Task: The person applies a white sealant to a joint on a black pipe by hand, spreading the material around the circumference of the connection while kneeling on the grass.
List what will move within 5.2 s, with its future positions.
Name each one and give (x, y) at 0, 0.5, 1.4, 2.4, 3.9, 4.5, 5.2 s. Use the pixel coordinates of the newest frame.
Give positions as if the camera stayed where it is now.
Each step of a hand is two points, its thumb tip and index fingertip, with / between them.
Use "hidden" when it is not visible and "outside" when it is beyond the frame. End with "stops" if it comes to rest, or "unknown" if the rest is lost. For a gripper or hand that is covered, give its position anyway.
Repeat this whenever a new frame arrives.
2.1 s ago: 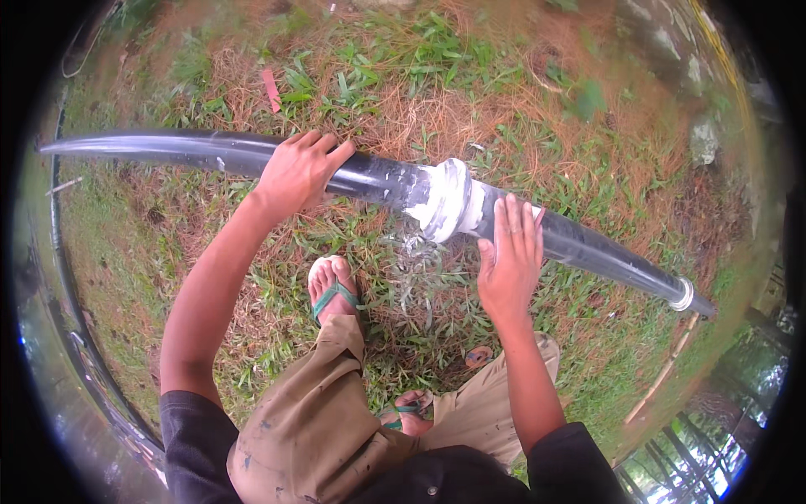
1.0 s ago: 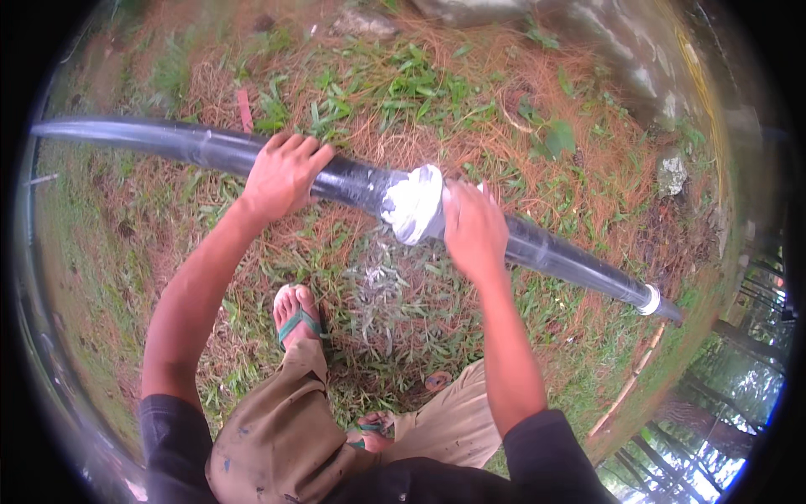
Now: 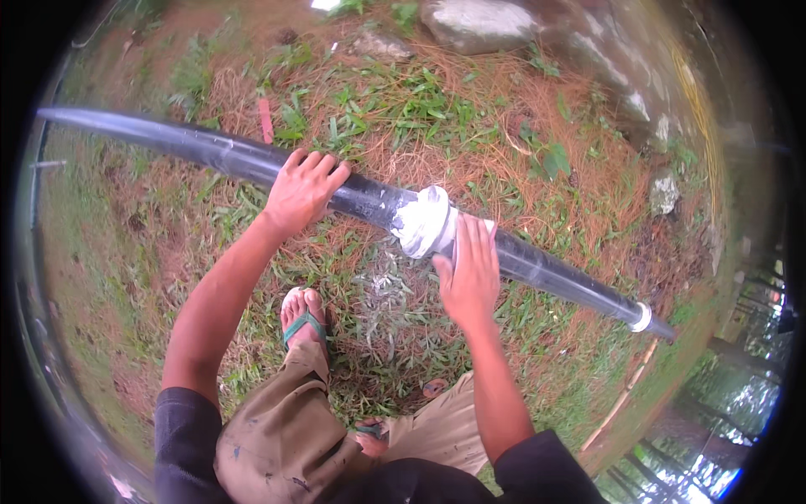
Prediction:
long black pipe with white collars: (378, 204) (386, 199) (381, 201) (378, 204) (387, 188) (395, 189) (326, 167)
folded reddish sandpaper piece: (479, 231) (480, 228) (479, 217) (481, 223) (473, 199) (466, 232) hidden
left hand: (328, 202)/(345, 166) (339, 198)/(354, 167) (332, 194)/(351, 165) (328, 196)/(347, 167) (341, 194)/(355, 158) (347, 197)/(362, 159) (346, 217)/(353, 184)
right hand: (438, 241)/(459, 214) (453, 259)/(474, 204) (459, 226)/(465, 202) (450, 229)/(460, 207) (449, 205)/(469, 182) (437, 244)/(473, 206) (453, 207)/(469, 194)

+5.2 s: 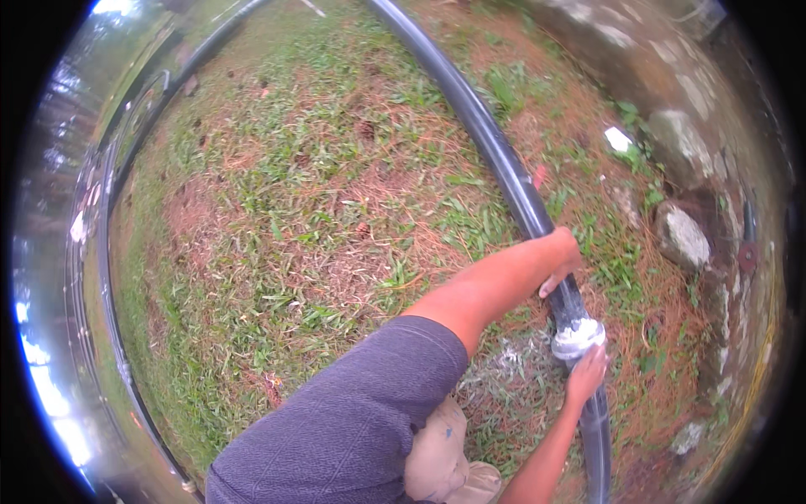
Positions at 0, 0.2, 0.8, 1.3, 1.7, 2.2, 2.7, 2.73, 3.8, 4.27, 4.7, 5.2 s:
long black pipe with white collars: (548, 252) (542, 227) (529, 225) (521, 245) (512, 238) (499, 243) (500, 319) (503, 322) (493, 342) (488, 350) (472, 354) (458, 356)
left hand: (536, 296)/(549, 277) (543, 297)/(559, 278) (532, 298)/(560, 279) (513, 321)/(535, 299) (509, 326)/(526, 299) (503, 326)/(526, 300) (475, 308)/(507, 291) (477, 311)/(509, 295) (467, 332)/(492, 309) (462, 341)/(492, 316) (443, 345)/(471, 319) (432, 349)/(461, 324)
right hand: (593, 344)/(602, 344) (615, 332)/(621, 337) (592, 348)/(600, 349) (557, 381)/(581, 375) (558, 380)/(583, 370) (575, 365)/(583, 362) (537, 355)/(538, 363) (529, 363)/(542, 368) (524, 373)/(536, 377) (507, 395)/(538, 387) (486, 411)/(525, 394) (460, 411)/(509, 398)

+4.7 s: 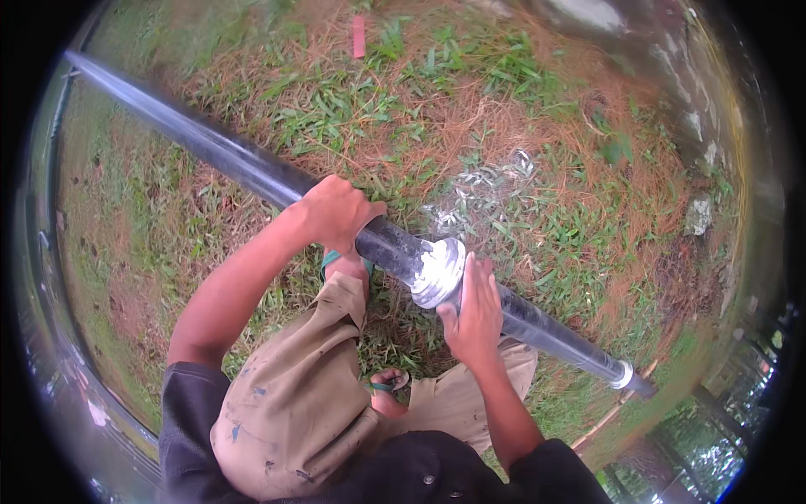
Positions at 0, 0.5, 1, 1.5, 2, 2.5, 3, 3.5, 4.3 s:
long black pipe with white collars: (390, 248) (379, 259) (376, 255) (374, 262) (374, 268) (376, 262) (375, 269) stops
folded reddish sandpaper piece: (476, 271) (466, 283) (450, 254) (459, 269) (468, 287) (469, 278) (464, 289) (449, 257) (451, 260)
left hand: (353, 261)/(365, 214) (348, 271)/(361, 225) (350, 274)/(364, 222) (351, 276)/(360, 237) (344, 282)/(361, 231) (348, 273)/(354, 236) (350, 284)/(355, 238) (356, 283)/(355, 225) (347, 285)/(361, 227)
right hand: (438, 304)/(475, 256) (415, 318)/(460, 271) (440, 259)/(463, 238) (431, 278)/(450, 254) (411, 324)/(451, 281) (418, 308)/(455, 269) (407, 326)/(448, 283) (431, 264)/(460, 238) (438, 268)/(447, 260)

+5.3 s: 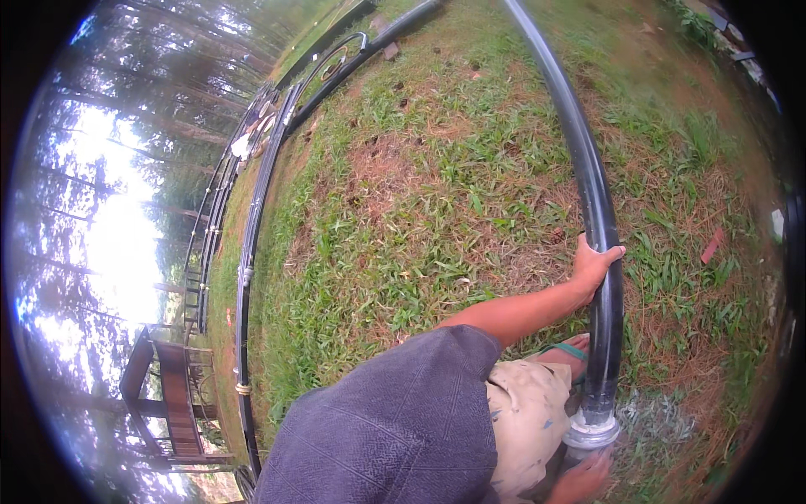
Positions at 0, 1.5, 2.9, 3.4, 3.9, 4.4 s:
long black pipe with white collars: (606, 309) (605, 293) (618, 291) (605, 296) (605, 297) (596, 305)
right hand: (592, 453)/(602, 447) (586, 447)/(604, 444) (611, 434)/(617, 438) (591, 449)/(606, 442) (597, 444)/(611, 442) (607, 441)/(605, 448)

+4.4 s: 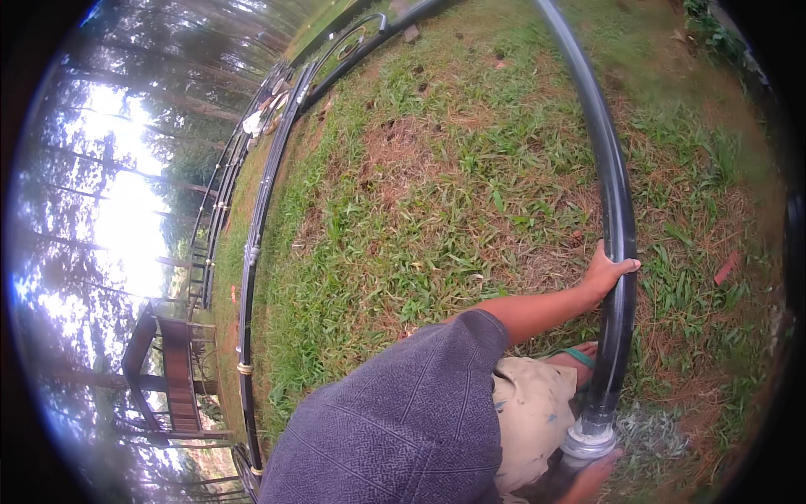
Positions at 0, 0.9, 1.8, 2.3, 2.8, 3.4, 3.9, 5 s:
long black pipe with white collars: (617, 315) (592, 387) (577, 365) (583, 365) (585, 370) (588, 379) (613, 413) (609, 415)
folded reddish sandpaper piece: hidden (605, 467) (595, 465) (591, 479) (607, 468) (615, 453) (622, 454) (624, 452)
left hand: (637, 262)/(621, 242) (628, 247)/(622, 246) (618, 225)/(622, 230) (626, 225)/(632, 234) (631, 228)/(632, 233) (632, 228)/(627, 232) (602, 408)/(633, 406) (614, 390)/(627, 399)
right hand: (609, 452)/(606, 458) (568, 455)/(606, 460) (595, 459)/(603, 453) (583, 479)/(599, 475) (581, 466)/(603, 463) (606, 449)/(629, 443) (613, 459)/(633, 453) (623, 460)/(633, 451)

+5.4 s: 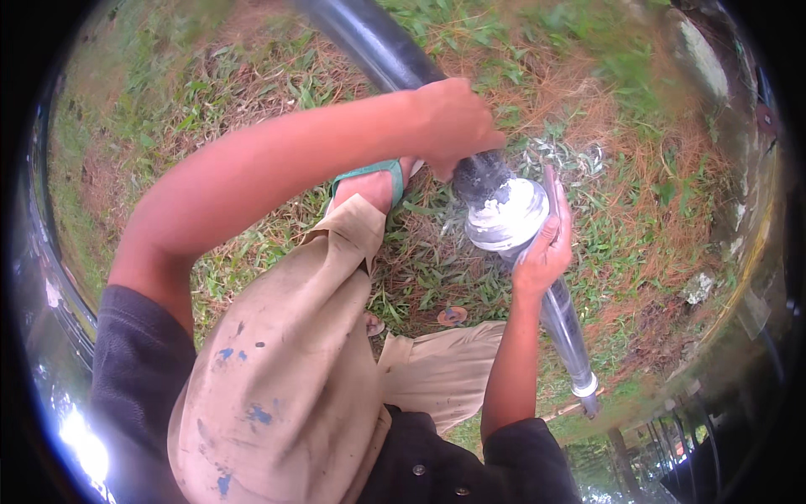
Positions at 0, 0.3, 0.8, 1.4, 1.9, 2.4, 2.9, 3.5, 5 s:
long black pipe with white collars: (480, 176) (476, 177) (504, 166) (499, 170) (504, 164) stops
folded reddish sandpaper piece: (550, 194) (544, 180) (566, 162) (567, 189) (558, 228) (559, 203) (547, 212) (528, 231) (524, 241)
left hand: (429, 179)/(472, 153) (450, 144)/(479, 137) (458, 160)/(484, 138) (481, 139)/(501, 133) (461, 143)/(502, 125) (483, 133)/(513, 123) (471, 144)/(512, 126) (467, 150)/(514, 127) (470, 142)/(522, 124)
right hand: (554, 213)/(559, 188) (559, 190)/(553, 173) (583, 165)/(573, 158) (559, 190)/(578, 165) (547, 227)/(573, 195) (542, 199)/(567, 172) (529, 211)/(558, 184) (500, 239)/(526, 212) (504, 237)/(531, 211)

